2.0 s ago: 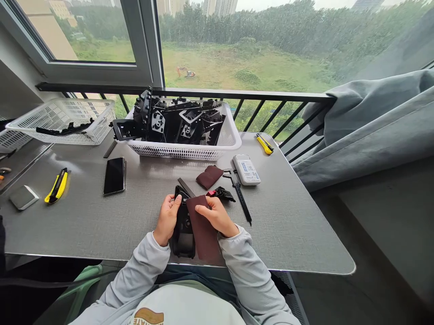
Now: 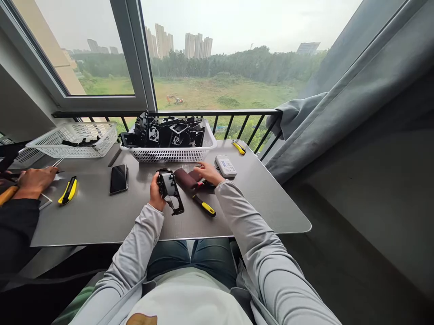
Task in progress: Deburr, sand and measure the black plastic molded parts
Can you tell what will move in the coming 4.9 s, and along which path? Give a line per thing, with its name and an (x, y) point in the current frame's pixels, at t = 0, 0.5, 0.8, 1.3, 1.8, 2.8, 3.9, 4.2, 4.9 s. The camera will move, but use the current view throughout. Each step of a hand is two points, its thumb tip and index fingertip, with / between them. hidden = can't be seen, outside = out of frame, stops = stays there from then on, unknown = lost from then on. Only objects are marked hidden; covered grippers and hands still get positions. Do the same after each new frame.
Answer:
black plastic molded frame part: (170, 190) (172, 183) (180, 188) (181, 188) (174, 183) (180, 191) (181, 192) (180, 190) (184, 194)
black deburring tool: (212, 177) (212, 171) (184, 170) (194, 168) (181, 190) (194, 172) (192, 178) (196, 175) (195, 173)
left hand: (159, 171)/(165, 175) (166, 164)/(179, 163) (174, 163)/(185, 169) (179, 173)/(183, 174) (170, 170)/(176, 173) (182, 176)/(186, 175) (179, 174)/(187, 178) (178, 172)/(187, 177) (181, 175)/(191, 180)
right hand: (193, 171)/(195, 170) (211, 175)/(209, 173) (183, 177)/(182, 174) (190, 169)/(187, 164) (180, 191)/(175, 191) (194, 176)/(188, 173) (190, 180)/(184, 175) (194, 175)/(189, 172) (192, 173)/(187, 168)

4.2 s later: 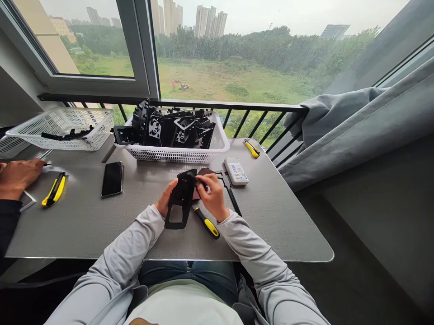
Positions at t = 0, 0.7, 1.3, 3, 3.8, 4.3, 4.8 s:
black plastic molded frame part: (180, 200) (185, 205) (184, 204) hidden (178, 195) (179, 195) (169, 188)
black deburring tool: (201, 184) (201, 183) (208, 177) (178, 220) (183, 210) (183, 209) (188, 214)
right hand: (198, 183)/(193, 179) (196, 182)/(190, 175) (205, 176)/(202, 171) (171, 216)/(163, 217) (177, 205)/(172, 207) (181, 207)/(175, 208) (182, 213)/(177, 216)

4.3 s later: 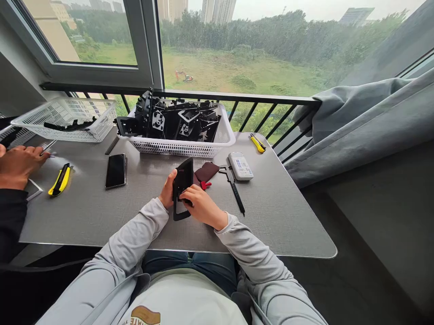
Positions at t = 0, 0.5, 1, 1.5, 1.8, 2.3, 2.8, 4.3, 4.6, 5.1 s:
black plastic molded frame part: (182, 188) (173, 181) (176, 182) (184, 197) (184, 202) (191, 197) (192, 198) (179, 208) stops
black deburring tool: (186, 201) (191, 206) (184, 219) (218, 181) (209, 184) (216, 180) hidden (204, 193) (205, 186) (201, 192)
left hand: (175, 167)/(185, 177) (161, 161)/(171, 165) (162, 162)/(173, 167) (182, 171)/(195, 178) (187, 177)/(199, 185) (191, 183)/(197, 178) (197, 187)/(195, 175) (189, 182)/(190, 184) (192, 188)/(198, 186) (189, 180)/(189, 182)
right hand: (184, 199)/(178, 201) (185, 205)/(180, 209) (174, 218)/(168, 219) (209, 178)/(206, 174) (203, 179)/(197, 174) (209, 176)/(207, 174) (199, 178)/(199, 177) (197, 192)/(192, 190) (197, 184)/(194, 181) (196, 191)/(190, 186)

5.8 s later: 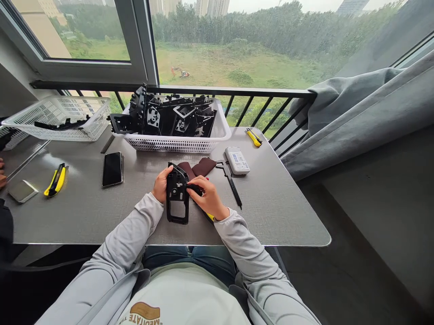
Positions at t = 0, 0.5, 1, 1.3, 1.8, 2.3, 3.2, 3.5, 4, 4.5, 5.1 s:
black plastic molded frame part: (177, 194) (174, 190) (178, 195) (179, 195) (180, 198) (177, 196) (173, 197) (176, 199) (174, 203) (174, 203) (172, 193)
black deburring tool: (195, 189) (194, 190) (200, 183) (200, 186) (202, 184) (201, 187) (188, 201) (197, 184) (196, 184) (196, 183) (179, 210)
left hand: (174, 166)/(176, 171) (169, 164)/(172, 168) (177, 168)/(177, 172) (182, 170)/(179, 172) (185, 173)/(183, 174) (182, 170)/(179, 174) (181, 170)/(176, 175) (182, 173)/(178, 177) (187, 175)/(181, 180) (187, 173)/(184, 179) (175, 165)/(170, 174)
right hand: (188, 188)/(186, 187) (185, 190)/(187, 188) (190, 183)/(192, 183) (191, 184)/(188, 182) (193, 181)/(189, 178) (192, 185)/(188, 182) (180, 198)/(173, 198) (190, 180)/(182, 178) (192, 180)/(182, 181) (194, 179)/(185, 178) (177, 205)/(167, 205)

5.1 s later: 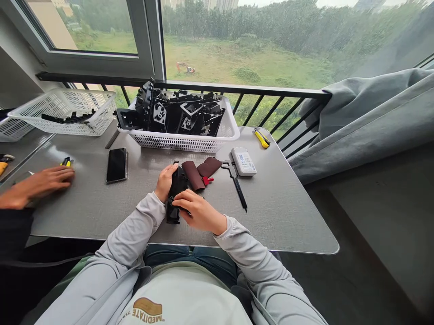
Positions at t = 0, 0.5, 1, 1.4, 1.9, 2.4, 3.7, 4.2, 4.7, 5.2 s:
black plastic molded frame part: (176, 192) (179, 190) (180, 190) (179, 189) (179, 189) (183, 195) (176, 186) (176, 185) (175, 183) (177, 187)
black deburring tool: (184, 209) (188, 206) (203, 186) (201, 191) (191, 201) (199, 187) (200, 205) (194, 205) (191, 204) (200, 208)
left hand: (181, 163)/(175, 172) (177, 159)/(175, 170) (172, 158)/(177, 168) (167, 158)/(172, 169) (167, 156)/(172, 170) (179, 160)/(181, 175) (159, 156)/(167, 167) (157, 159)/(163, 166) (154, 160)/(163, 164) (161, 159)/(170, 167)
right hand: (182, 204)/(171, 204) (183, 205)/(172, 206) (197, 184)/(190, 180) (194, 190)/(189, 188) (188, 197)/(180, 196) (195, 183)/(190, 180) (193, 204)/(183, 204) (194, 210)/(184, 210) (199, 209)/(189, 209) (196, 204)/(193, 203)

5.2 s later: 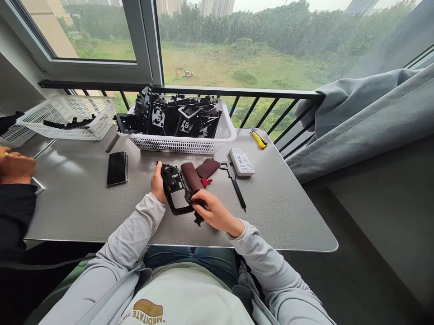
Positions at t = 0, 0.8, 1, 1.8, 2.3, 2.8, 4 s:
black plastic molded frame part: (176, 189) (176, 192) (174, 192) (176, 194) (177, 199) (178, 203) (180, 204)
black deburring tool: (199, 209) (223, 174) (218, 180) (221, 183) stops
black digital caliper: (235, 182) (235, 182) (235, 182) (233, 175) (235, 173) (236, 171) (210, 188)
left hand: (160, 161)/(169, 169) (169, 163)/(175, 171) (168, 164)/(176, 170) (174, 166)/(179, 171) (179, 170)/(184, 176) (183, 173)/(188, 178) (189, 174)/(191, 179)
right hand: (195, 205)/(192, 204) (224, 178)/(218, 175) (213, 182)/(211, 181) (229, 178)/(231, 177) (236, 178)/(238, 173) (231, 174)/(233, 168) (201, 190)/(199, 179)

